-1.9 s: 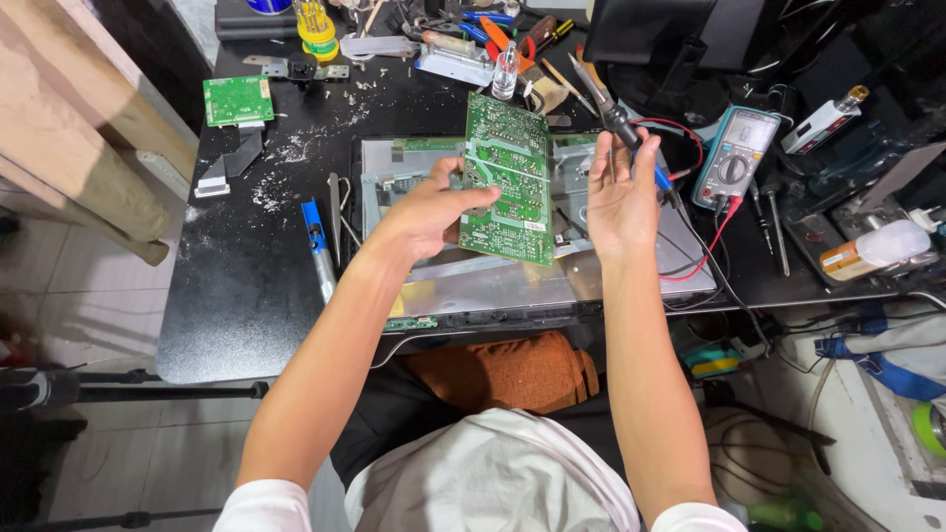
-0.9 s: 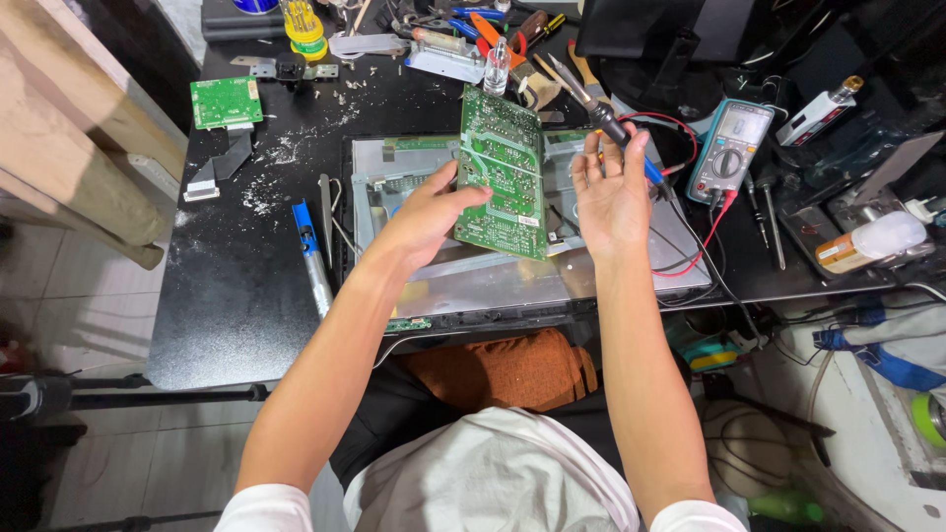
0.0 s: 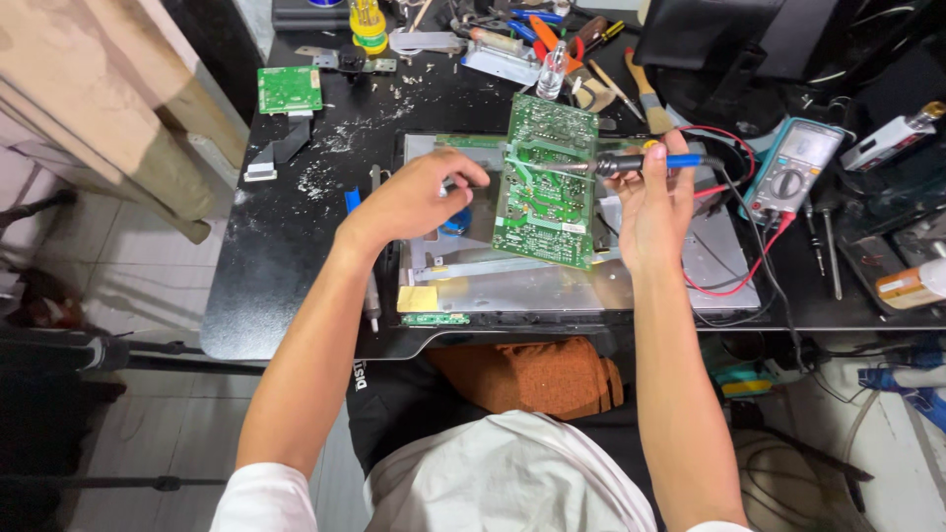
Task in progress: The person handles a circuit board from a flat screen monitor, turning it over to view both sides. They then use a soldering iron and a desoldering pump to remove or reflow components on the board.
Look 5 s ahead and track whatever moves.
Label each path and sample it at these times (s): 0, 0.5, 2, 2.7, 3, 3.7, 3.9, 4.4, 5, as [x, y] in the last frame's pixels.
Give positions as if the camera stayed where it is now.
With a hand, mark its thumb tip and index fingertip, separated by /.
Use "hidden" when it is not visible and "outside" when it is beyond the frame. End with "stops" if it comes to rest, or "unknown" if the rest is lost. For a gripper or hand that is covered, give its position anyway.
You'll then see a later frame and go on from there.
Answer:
blue-handled soldering iron: [618, 164] [609, 174] [605, 179] stops
blue solder wire spool: [457, 222] [453, 213] [444, 205] stops
left hand: [464, 198]/[478, 184] [458, 233]/[473, 202] [474, 218]/[487, 209] stops
right hand: [661, 152]/[667, 129] [633, 154]/[656, 127] [625, 154]/[642, 137] [624, 156]/[659, 126] [624, 156]/[662, 125] [624, 158]/[661, 125] [624, 158]/[664, 127] [632, 157]/[659, 129] [624, 158]/[663, 127]

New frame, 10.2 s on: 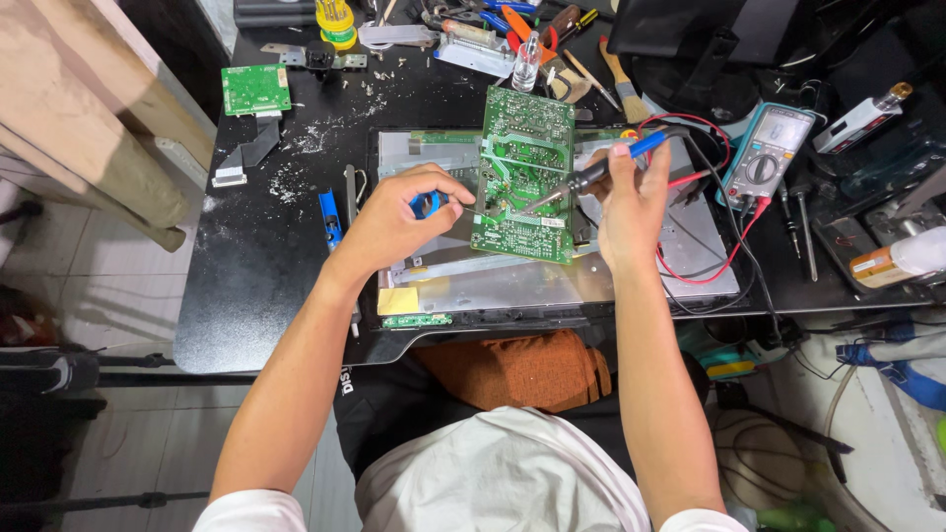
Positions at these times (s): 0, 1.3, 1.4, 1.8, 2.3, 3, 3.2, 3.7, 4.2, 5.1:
blue-handled soldering iron: [597, 171] [621, 173] [621, 169] [623, 172] [619, 173] stops
blue solder wire spool: [426, 204] [500, 179] [496, 180] [493, 188] [500, 194] [505, 201] [506, 202] stops
left hand: [458, 213]/[468, 202] [536, 200]/[538, 182] [534, 199]/[535, 182] [527, 210]/[532, 193] [532, 222]/[535, 205] [533, 229]/[539, 213] [536, 230]/[541, 214] [534, 231]/[540, 216] stops
right hand: [618, 146]/[640, 124] [645, 143]/[653, 117] [645, 144]/[650, 119] [649, 145]/[676, 112] [643, 148]/[657, 114] [638, 150]/[656, 116] [638, 150]/[658, 115] [637, 151]/[657, 117] [634, 153]/[664, 120] [634, 154]/[664, 122]

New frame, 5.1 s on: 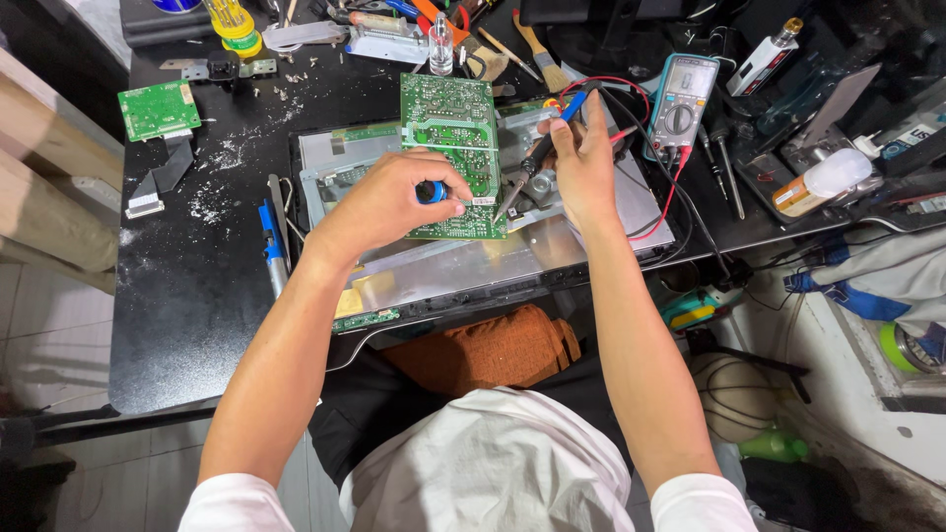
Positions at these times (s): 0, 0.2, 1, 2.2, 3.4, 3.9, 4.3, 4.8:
right hand: [556, 121]/[580, 85] [556, 121]/[581, 85] [565, 121]/[591, 85] [558, 119]/[586, 84] [561, 118]/[588, 84] [566, 118]/[601, 86] [563, 117]/[593, 85] [562, 117]/[588, 84]

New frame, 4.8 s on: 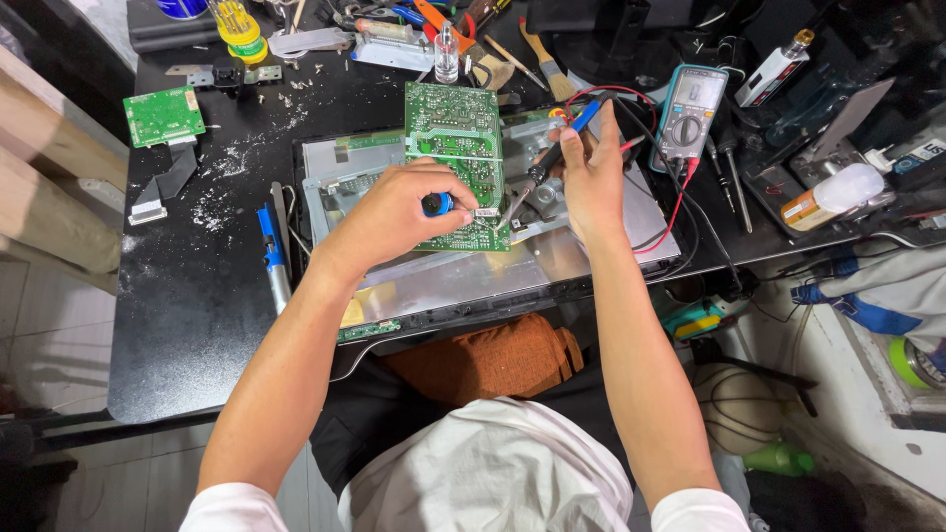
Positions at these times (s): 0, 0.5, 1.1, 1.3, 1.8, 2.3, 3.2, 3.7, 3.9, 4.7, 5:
blue solder wire spool: [438, 204] [443, 208] [441, 204] [439, 204] [441, 205] [442, 205] [432, 195] [367, 143] [340, 141] [353, 175] [297, 173]
left hand: [470, 222]/[470, 212] [473, 224]/[473, 213] [474, 218]/[472, 210] [473, 218]/[470, 207] [472, 221]/[472, 211] [474, 221]/[472, 212] [463, 209]/[463, 197] [397, 136]/[393, 131] [364, 153]/[339, 109] [369, 197]/[358, 159] [320, 190]/[310, 154]
right hand: [569, 129]/[596, 96] [567, 128]/[595, 96] [568, 129]/[596, 97] [573, 128]/[606, 100] [570, 129]/[604, 97] [576, 129]/[612, 102] [577, 129]/[611, 101] [582, 128]/[620, 103] [585, 126]/[631, 102] stops

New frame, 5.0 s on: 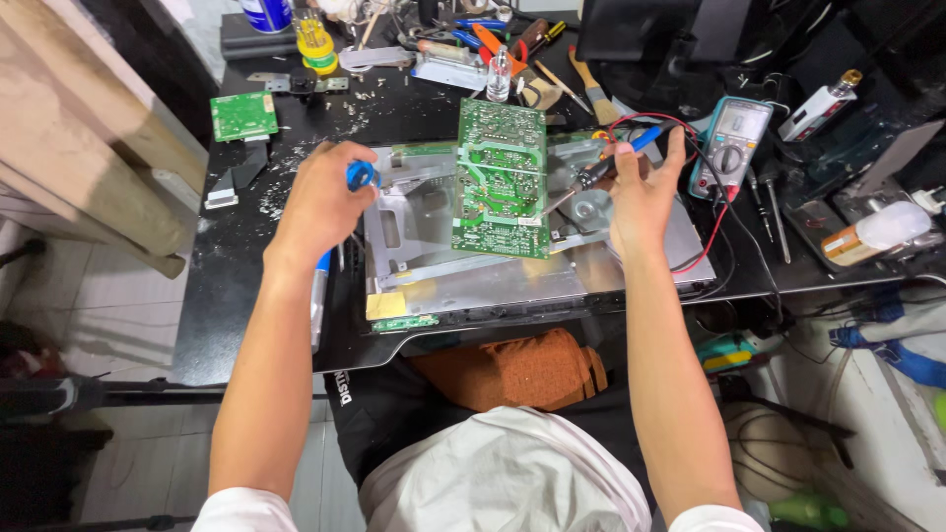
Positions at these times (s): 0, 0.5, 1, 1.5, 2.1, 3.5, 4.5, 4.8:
large green circuit board: [501, 177] [501, 177] [501, 177] [501, 177] [501, 177] [501, 177] [501, 177] [525, 179]
blue-handled soldering iron: [603, 168] [605, 164] [638, 151] outside outside outside hidden hidden
blue solder wire spool: [359, 174] [294, 210] [299, 214] [306, 220] stops
left hand: [374, 193]/[369, 159] [297, 217]/[299, 190] [303, 207]/[306, 164] [876, 166]/[883, 145] outside outside [531, 80]/[531, 39] [469, 133]/[463, 128]
right hand: [623, 149]/[674, 127] [622, 147]/[675, 125] [669, 134]/[672, 126] outside outside outside [569, 121]/[581, 155] [561, 117]/[566, 146]

